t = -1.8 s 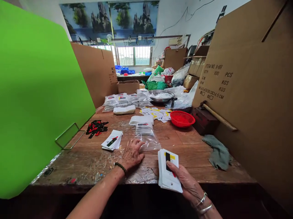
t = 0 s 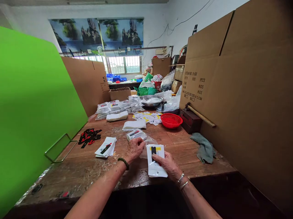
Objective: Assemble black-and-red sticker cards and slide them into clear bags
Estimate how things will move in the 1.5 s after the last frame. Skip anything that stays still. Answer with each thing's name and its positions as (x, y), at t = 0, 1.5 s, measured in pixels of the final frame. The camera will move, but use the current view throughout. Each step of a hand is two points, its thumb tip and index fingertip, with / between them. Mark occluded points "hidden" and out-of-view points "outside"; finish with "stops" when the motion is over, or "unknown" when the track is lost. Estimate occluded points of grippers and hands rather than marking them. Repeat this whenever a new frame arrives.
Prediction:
stack of white cards with yellow, black and red stickers: (157, 160) (153, 146)
left hand: (143, 143)/(144, 148) (142, 152)/(145, 152)
right hand: (151, 155)/(151, 154) (151, 148)/(153, 146)

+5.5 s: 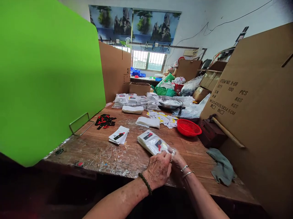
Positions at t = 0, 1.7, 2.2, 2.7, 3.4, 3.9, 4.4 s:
stack of white cards with black-and-red stickers: (119, 136) (126, 134) (128, 133) (124, 142) (123, 145) stops
left hand: (170, 165)/(172, 163) (126, 141)/(125, 135) (123, 142)/(124, 135) (120, 149)/(120, 147) (121, 152)/(118, 140) (120, 155)/(118, 143) (124, 156)/(120, 144)
right hand: (164, 145)/(164, 144) (149, 178)/(147, 180) (144, 181)/(142, 182) (125, 148)/(133, 129) (127, 149)/(130, 138) (125, 151)/(124, 141) (125, 153)/(125, 150)

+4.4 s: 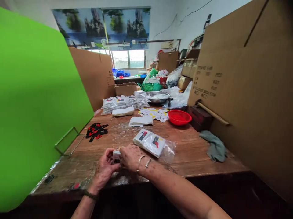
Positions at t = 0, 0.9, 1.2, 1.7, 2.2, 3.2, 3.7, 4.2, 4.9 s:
clear zip bag of cards: (153, 144) (156, 141) (154, 141) (153, 143) (153, 144) (153, 146) (152, 145) (150, 144) (136, 145)
stack of white cards with black-and-red stickers: (117, 156) (184, 164) (178, 158) (174, 152) (173, 150) (165, 147) hidden hidden hidden
left hand: (122, 164)/(116, 153) (169, 156)/(171, 150) (168, 156)/(173, 156) (169, 159)/(175, 158) (171, 161)/(176, 160) (174, 160)/(176, 159) (176, 163)/(178, 162) unknown
right hand: (123, 161)/(123, 157) (176, 157)/(178, 159) (174, 152)/(172, 152) (170, 148)/(169, 147) (167, 145)/(168, 145) (164, 149)/(162, 147) unknown

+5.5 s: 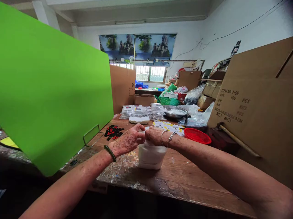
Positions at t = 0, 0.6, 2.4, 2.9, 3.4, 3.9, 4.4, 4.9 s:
left hand: (143, 140)/(144, 146) (143, 139)/(144, 144) (153, 161)/(149, 146) (153, 160)/(148, 140) (153, 159)/(147, 139) (146, 146)/(144, 145) (141, 139)/(140, 141) (141, 138)/(142, 137)
right hand: (149, 140)/(149, 141) (154, 143)/(153, 144) (153, 160)/(153, 145) (160, 142)/(155, 136) (151, 160)/(150, 154) (157, 146)/(159, 147) (168, 142)/(169, 145) (168, 140)/(167, 139)

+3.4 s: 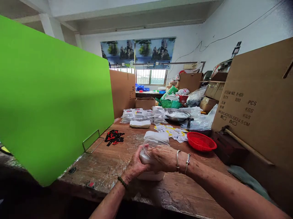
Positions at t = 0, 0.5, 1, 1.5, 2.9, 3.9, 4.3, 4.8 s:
left hand: (155, 168)/(149, 145) (147, 154)/(145, 153) (142, 146)/(141, 148) (142, 146)/(142, 144) (141, 147)/(143, 145) (139, 144)/(144, 146) (144, 145)/(146, 150) (149, 145)/(151, 148)
right hand: (153, 169)/(152, 163) (159, 154)/(161, 155) (171, 149)/(172, 152) (170, 147)/(170, 145) (165, 148)/(169, 153) (161, 146)/(163, 151) (162, 146)/(164, 151) (160, 146)/(161, 149)

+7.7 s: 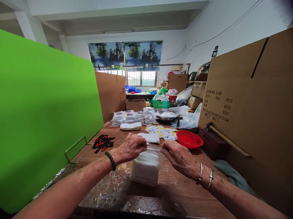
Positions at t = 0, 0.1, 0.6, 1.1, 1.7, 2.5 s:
left hand: (145, 148)/(145, 151) (145, 148)/(145, 151) (145, 147)/(145, 151) (150, 151)/(151, 154) (139, 148)/(142, 151) (137, 146)/(134, 148)

